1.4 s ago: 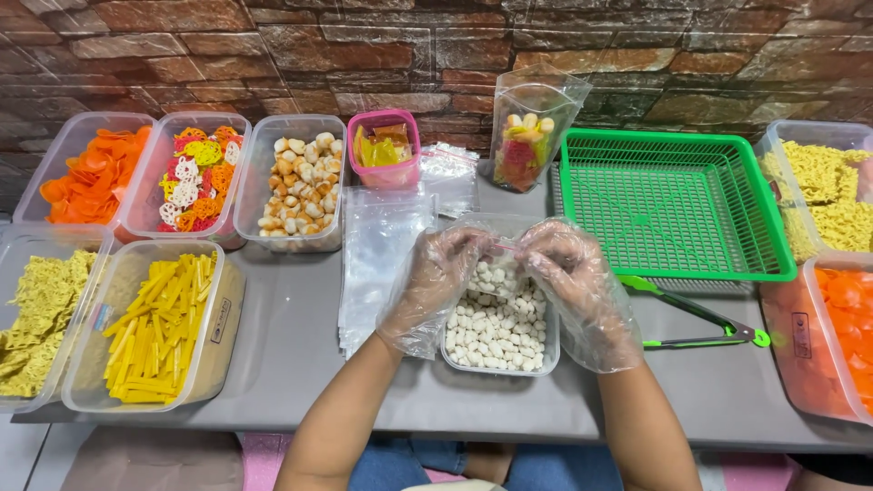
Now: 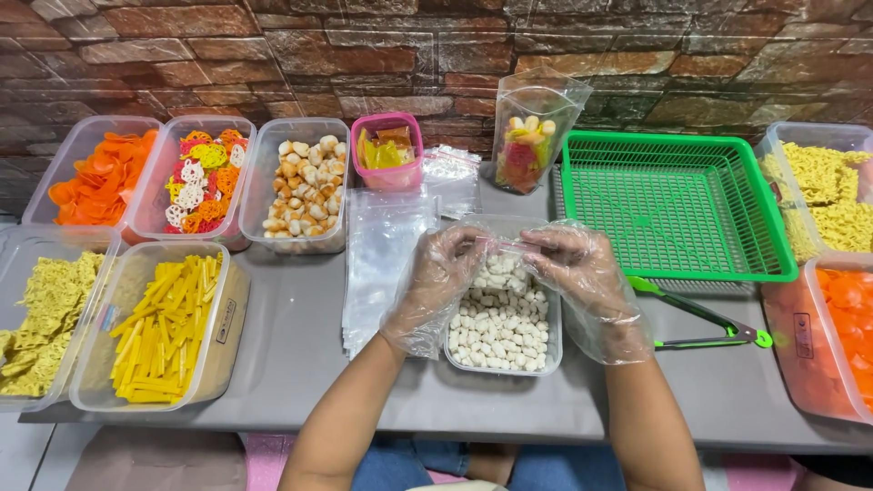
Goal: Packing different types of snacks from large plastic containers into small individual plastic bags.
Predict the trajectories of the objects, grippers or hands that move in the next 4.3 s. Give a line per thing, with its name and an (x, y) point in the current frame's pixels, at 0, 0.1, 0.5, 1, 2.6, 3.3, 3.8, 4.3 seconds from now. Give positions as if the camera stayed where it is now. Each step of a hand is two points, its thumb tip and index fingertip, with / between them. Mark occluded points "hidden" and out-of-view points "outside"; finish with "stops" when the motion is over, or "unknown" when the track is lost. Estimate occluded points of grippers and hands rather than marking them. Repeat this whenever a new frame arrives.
clear plastic container of white snacks: (502, 306) (502, 306) (502, 306) (502, 306) (486, 286) (259, 324) (259, 335) (231, 328)
small clear bag of white snacks: (502, 267) (502, 265) (507, 261) (506, 258) (571, 316) (350, 331) (345, 343) (386, 331)
left hand: (502, 244)/(507, 237) (504, 245)/(506, 238) (506, 249)/(509, 240) (512, 250)/(510, 230) (398, 267)/(395, 254) (219, 327)/(221, 325) (210, 340)/(208, 345) (299, 318)/(295, 273)
right hand: (524, 262)/(525, 243) (523, 261)/(525, 242) (520, 266)/(526, 255) (522, 257)/(521, 259) (583, 290)/(560, 269) (322, 302)/(347, 324) (327, 323)/(329, 320) (338, 302)/(359, 312)

